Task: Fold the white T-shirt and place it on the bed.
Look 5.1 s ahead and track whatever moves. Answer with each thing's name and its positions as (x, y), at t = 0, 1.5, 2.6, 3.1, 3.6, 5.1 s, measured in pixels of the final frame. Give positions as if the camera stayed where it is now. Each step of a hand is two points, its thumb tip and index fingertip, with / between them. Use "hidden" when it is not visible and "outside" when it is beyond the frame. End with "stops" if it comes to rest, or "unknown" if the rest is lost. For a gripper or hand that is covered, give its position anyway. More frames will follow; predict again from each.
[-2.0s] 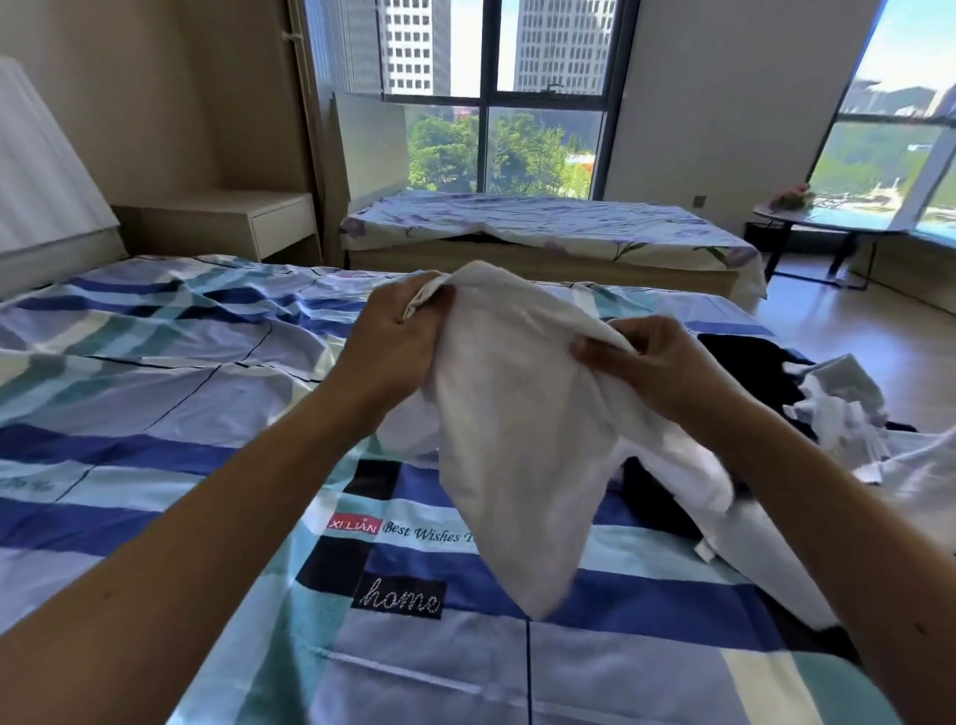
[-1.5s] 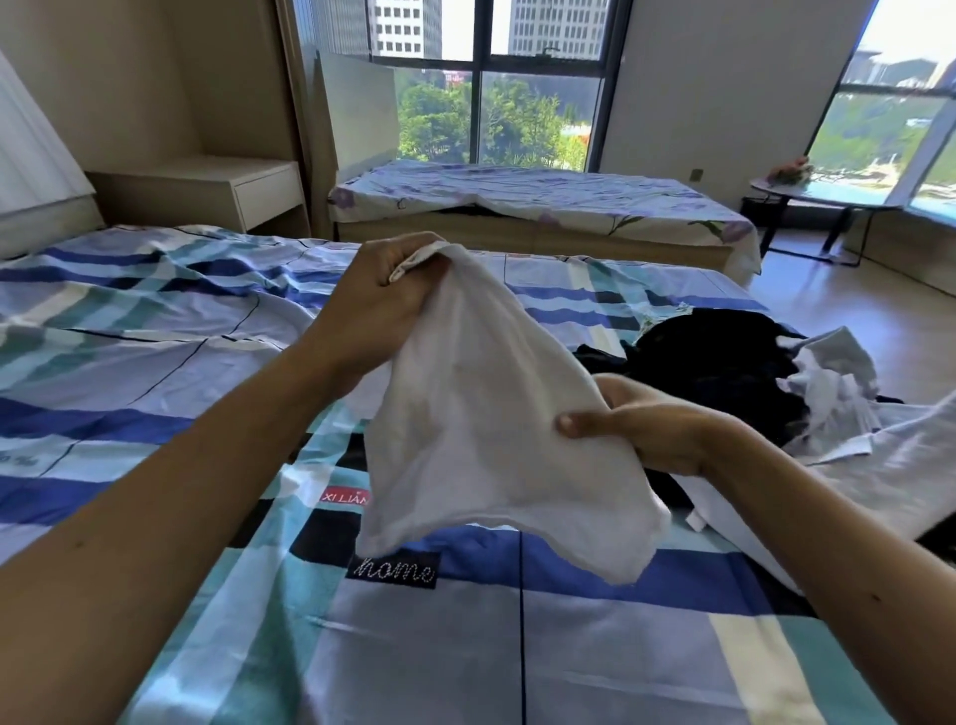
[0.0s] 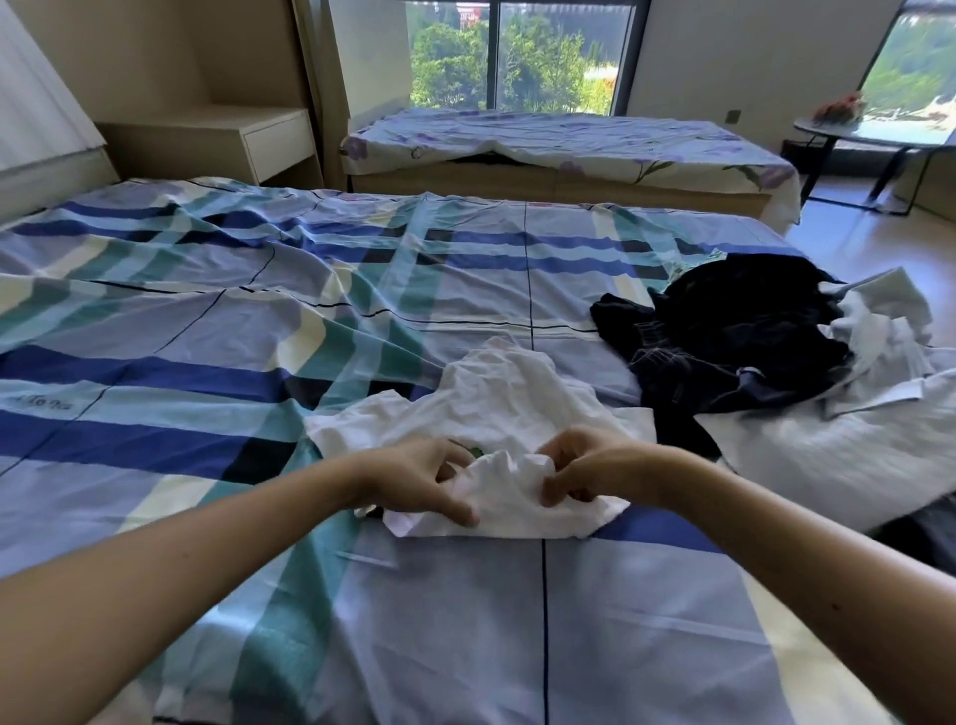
white T-shirt with crocodile print: (493, 433) (493, 462) (448, 439) (470, 466) (477, 426) (422, 523)
left hand: (481, 523)/(489, 493) (498, 490)/(466, 496) (483, 255)/(449, 246) (407, 297)/(402, 269) (298, 196)/(297, 242) (453, 407)/(448, 384)
right hand: (543, 507)/(545, 496) (485, 567)/(491, 557) (519, 382)/(502, 322) (594, 352)/(597, 316) (649, 248)/(666, 287) (566, 422)/(578, 423)

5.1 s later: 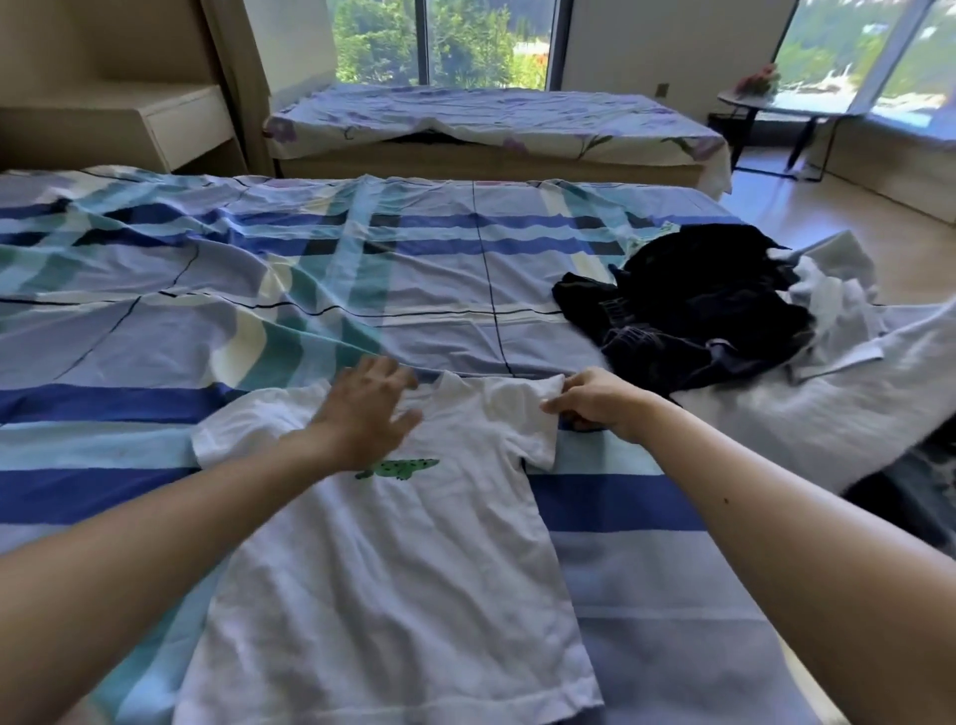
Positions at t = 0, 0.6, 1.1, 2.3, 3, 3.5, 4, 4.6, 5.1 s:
white T-shirt with crocodile print: (400, 538) (392, 567) (407, 562) (405, 541) (372, 549) (386, 557) (405, 547) (413, 544) (407, 474)
left hand: (422, 409)/(414, 384) (508, 435)/(486, 390) (503, 459)/(490, 406) (328, 400)/(297, 372) (235, 416)/(234, 413) (218, 438)/(216, 404) (333, 414)/(340, 361) (335, 415)/(299, 382) (314, 337)/(315, 317)
right hand: (543, 412)/(556, 412) (524, 442)/(542, 402) (534, 453)/(534, 429) (446, 446)/(451, 391) (322, 517)/(318, 450) (325, 521)/(321, 458) (393, 433)/(394, 428) (440, 410)/(477, 359) (467, 334)/(466, 315)

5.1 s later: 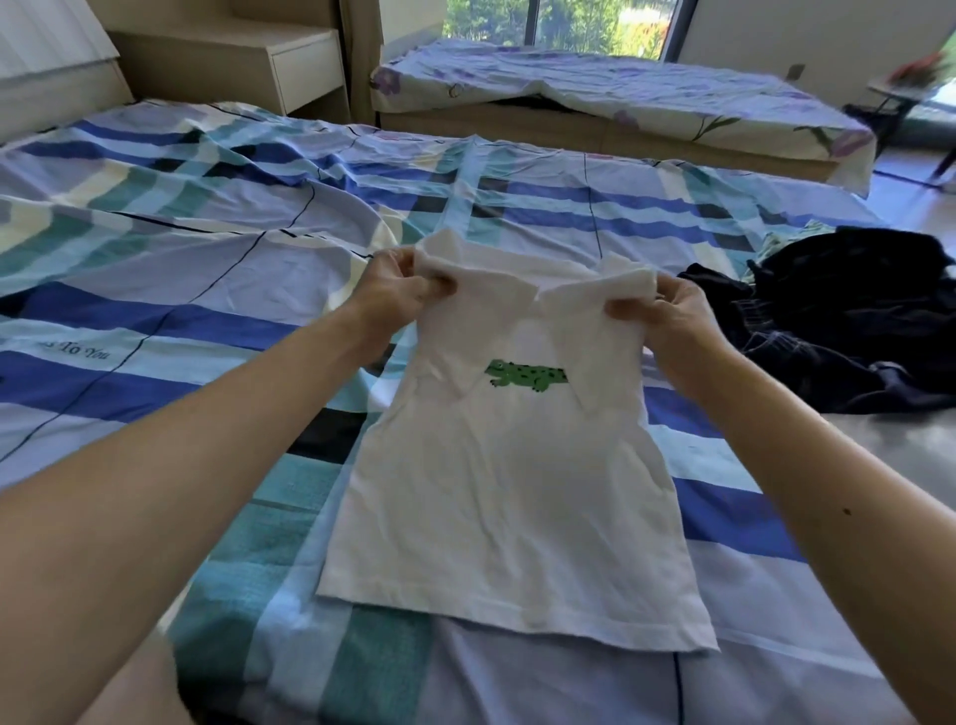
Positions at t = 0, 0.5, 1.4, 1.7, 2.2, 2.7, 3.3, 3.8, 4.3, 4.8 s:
white T-shirt with crocodile print: (520, 448) (513, 520) (527, 527) (530, 540) (533, 540) (531, 531) (434, 496) (428, 519) (423, 513) (256, 399)
left hand: (451, 294)/(457, 273) (407, 567)/(388, 534) (423, 566)/(465, 538) (492, 465)/(495, 462) (479, 517)/(459, 512) (565, 635)/(591, 542) (435, 461)/(440, 430) (473, 550)/(483, 451) (407, 498)/(370, 444) (223, 398)/(253, 351)
right hand: (604, 314)/(608, 293) (642, 585)/(622, 572) (619, 642)/(594, 562) (607, 589)/(608, 570) (609, 534)/(649, 527) (604, 527)/(644, 434) (507, 509)/(496, 464) (466, 561)/(453, 519) (456, 538)/(440, 473) (271, 445)/(293, 352)

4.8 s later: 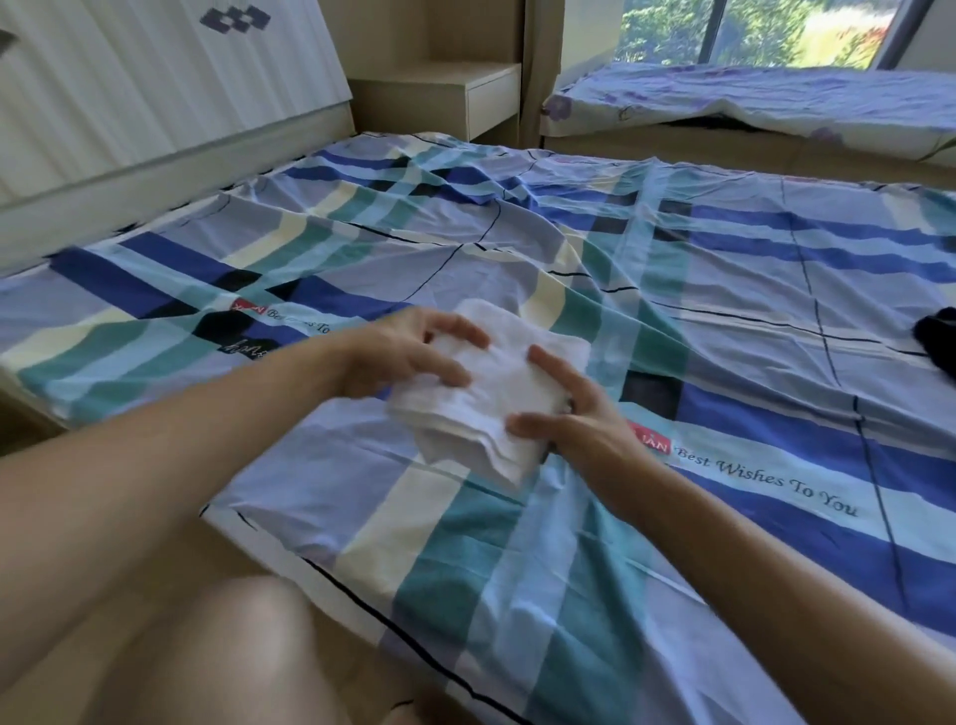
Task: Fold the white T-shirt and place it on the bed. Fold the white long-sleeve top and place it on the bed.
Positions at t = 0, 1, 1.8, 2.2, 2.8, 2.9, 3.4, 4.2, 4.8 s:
white T-shirt with crocodile print: (490, 392) (438, 409) stops
white long-sleeve top with heart print: hidden hidden outside outside outside outside outside (950, 491) outside
left hand: (468, 387)/(491, 349) (609, 371)/(601, 326) outside outside outside outside (912, 462)/(908, 468) (738, 377)/(787, 381) (791, 371)/(827, 410)
right hand: (507, 435)/(523, 354) (625, 391)/(651, 321) outside outside outside outside (893, 488)/(903, 458) outside (955, 524)/(947, 455)

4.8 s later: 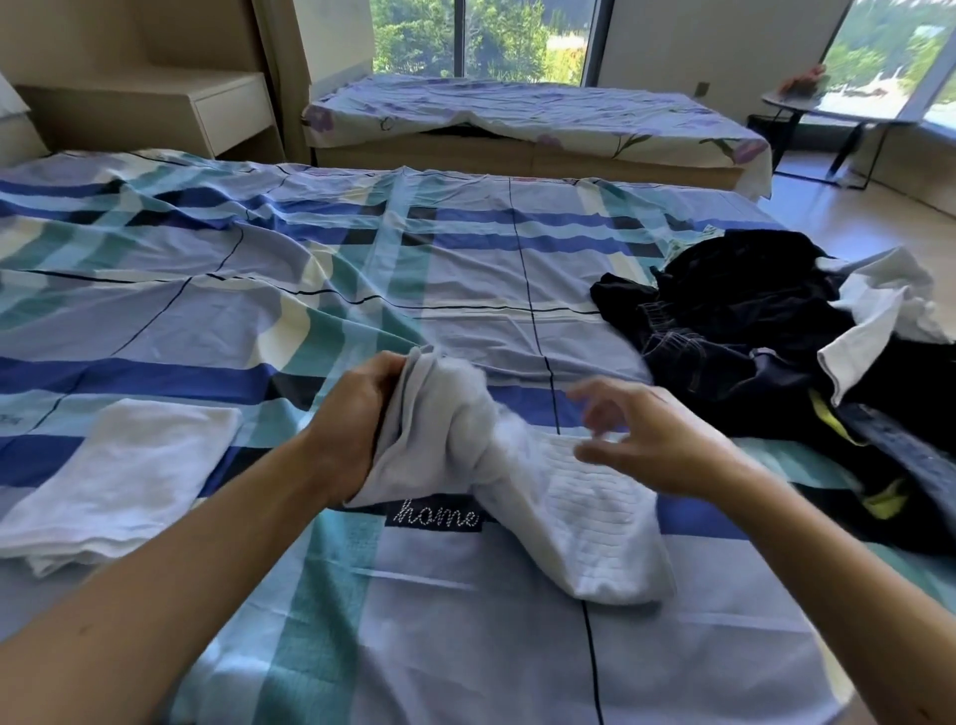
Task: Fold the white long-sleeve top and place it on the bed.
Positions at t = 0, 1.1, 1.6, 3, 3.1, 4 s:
white long-sleeve top with heart print: (508, 471) (531, 466) (550, 359) (457, 436) (438, 444) (433, 495)
left hand: (425, 362)/(451, 389) (505, 330)/(502, 363) (438, 188)/(452, 214) (300, 81)/(308, 128) (364, 158)/(337, 184) (603, 501)/(574, 459)
right hand: (572, 448)/(566, 396) (535, 401)/(523, 408) (563, 214)/(628, 233) (757, 255)/(705, 240) (638, 261)/(621, 252) (708, 472)/(733, 482)

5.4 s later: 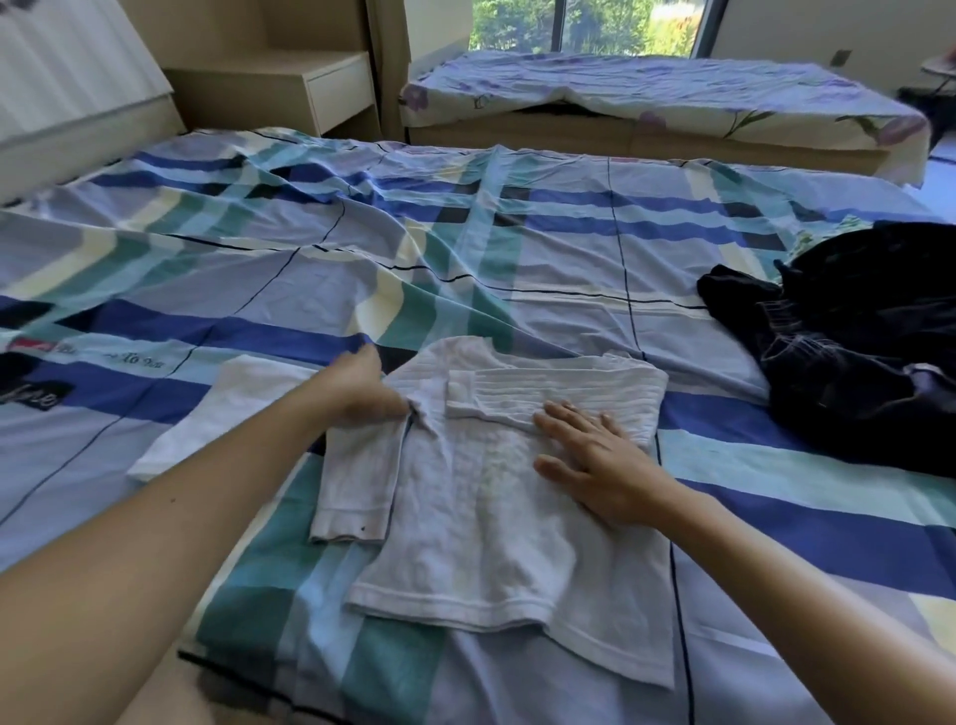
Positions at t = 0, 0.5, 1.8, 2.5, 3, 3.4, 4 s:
white long-sleeve top with heart print: (515, 486) (517, 492) (526, 498) (525, 495) (533, 459) (524, 524) (529, 522)
left hand: (412, 413)/(376, 371) (316, 343)/(341, 336) (493, 382)/(476, 350) (472, 349)/(470, 341) (421, 382)/(417, 368) (428, 473)/(447, 474) (570, 596)/(583, 494)
right hand: (535, 455)/(534, 406) (528, 461)/(532, 414) (613, 393)/(610, 381) (622, 396)/(626, 379) (690, 428)/(657, 315) (642, 499)/(677, 493) (620, 519)/(652, 443)

